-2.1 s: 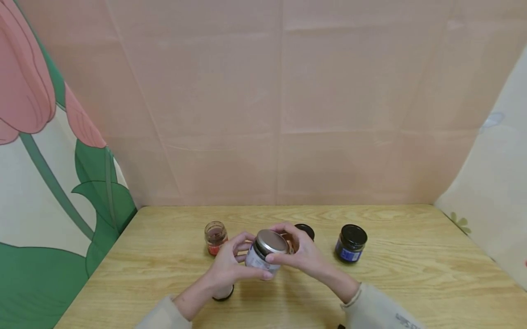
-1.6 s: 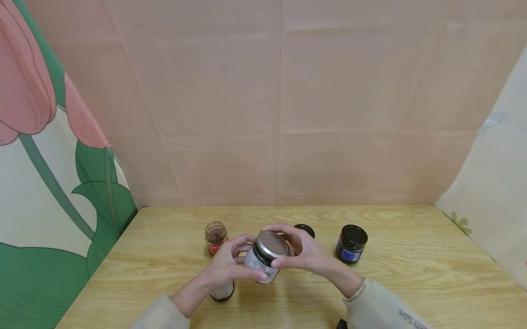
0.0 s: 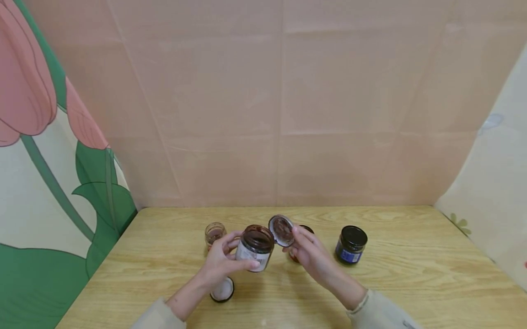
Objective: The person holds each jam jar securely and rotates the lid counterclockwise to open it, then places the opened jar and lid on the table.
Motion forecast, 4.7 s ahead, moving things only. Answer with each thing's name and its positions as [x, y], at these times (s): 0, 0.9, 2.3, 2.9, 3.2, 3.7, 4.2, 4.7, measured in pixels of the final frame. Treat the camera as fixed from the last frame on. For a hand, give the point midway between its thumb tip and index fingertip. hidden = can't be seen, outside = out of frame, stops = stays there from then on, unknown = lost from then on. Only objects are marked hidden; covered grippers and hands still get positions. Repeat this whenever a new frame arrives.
white-labeled jam jar: [255, 249] [254, 239] [259, 235] [257, 237] [258, 235] [259, 238] stops
silver lid with jam-stained underside: [282, 230] [288, 231] [291, 265] [277, 281] [271, 285] [266, 285] [263, 285] [259, 282]
left hand: [264, 249] [262, 241] [272, 235] [271, 237] [271, 238] [271, 241] stops
right hand: [296, 231] [305, 222] [305, 255] [294, 271] [290, 277] [285, 279] [283, 280] [278, 279]

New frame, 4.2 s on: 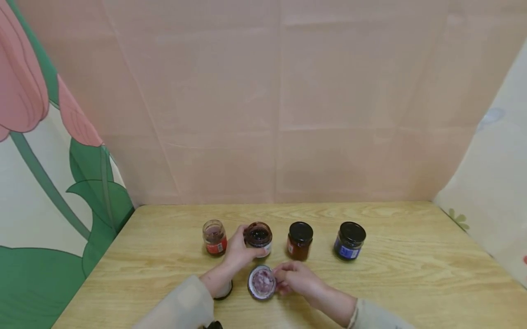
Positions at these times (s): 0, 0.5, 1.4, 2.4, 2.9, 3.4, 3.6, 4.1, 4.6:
silver lid with jam-stained underside: [262, 282] [260, 280] [256, 272] [263, 282] stops
left hand: [269, 240] [267, 241] [266, 240] [268, 229] [277, 227] [287, 227] [290, 228] [299, 232] [306, 237]
right hand: [281, 277] [277, 276] [278, 277] [284, 275] [299, 264] [310, 250] [314, 246] [323, 240] [328, 234]

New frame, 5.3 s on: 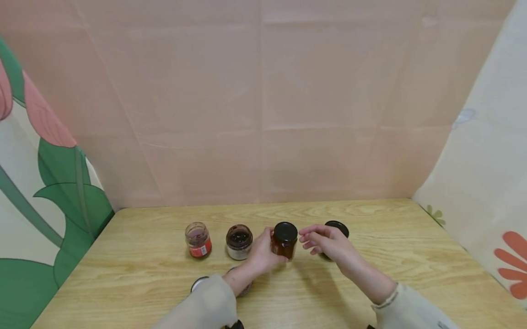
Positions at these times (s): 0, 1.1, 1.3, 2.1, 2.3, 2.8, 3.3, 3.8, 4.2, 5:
pink-labeled jam jar: [284, 245] [284, 251] [284, 254] [284, 259] [283, 257] [282, 256] [280, 258] [279, 260] [278, 263] [283, 267]
black lid with white underside: [286, 231] [287, 237] [287, 240] [290, 241] [291, 240] [291, 238] [290, 239] [288, 241] [287, 244] [292, 245]
left hand: [292, 245] [295, 258] [294, 262] [293, 268] [293, 265] [291, 261] [291, 263] [290, 266] [289, 269] [296, 272]
right hand: [313, 234] [316, 237] [315, 238] [305, 242] [304, 242] [296, 238] [295, 240] [292, 244] [290, 245] [287, 239]

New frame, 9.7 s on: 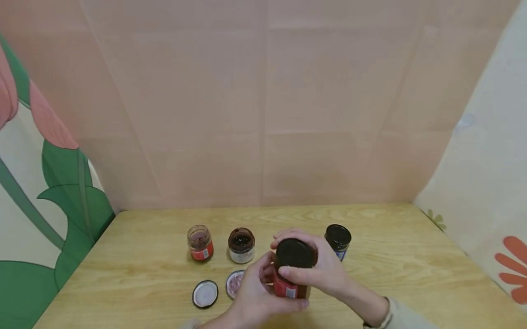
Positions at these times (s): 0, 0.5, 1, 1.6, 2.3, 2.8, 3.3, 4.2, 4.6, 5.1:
pink-labeled jam jar: [291, 279] [287, 276] [279, 269] [278, 269] [279, 267] [280, 266] [279, 263] [277, 249] [277, 239] [279, 228]
black lid with white underside: [296, 253] [292, 250] [286, 247] [284, 249] [287, 248] [289, 247] [287, 244] [302, 236] [307, 238] [309, 248]
left hand: [308, 278] [302, 280] [293, 274] [291, 275] [292, 273] [293, 274] [290, 272] [291, 256] [290, 245] [293, 235]
right hand: [286, 259] [289, 248] [294, 250] [294, 251] [297, 243] [298, 252] [295, 247] [309, 235] [315, 236] [317, 246]

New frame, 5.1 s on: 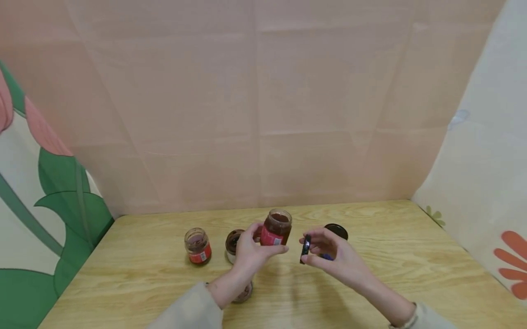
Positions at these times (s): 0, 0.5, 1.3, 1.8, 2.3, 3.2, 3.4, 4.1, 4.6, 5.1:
black lid with white underside: [306, 249] [305, 260] [305, 271] [301, 279] [295, 278] [291, 281] [291, 282] [288, 283] [285, 281] [284, 281]
right hand: [314, 246] [312, 258] [308, 273] [304, 281] [301, 281] [298, 286] [297, 286] [294, 288] [294, 287] [299, 286]

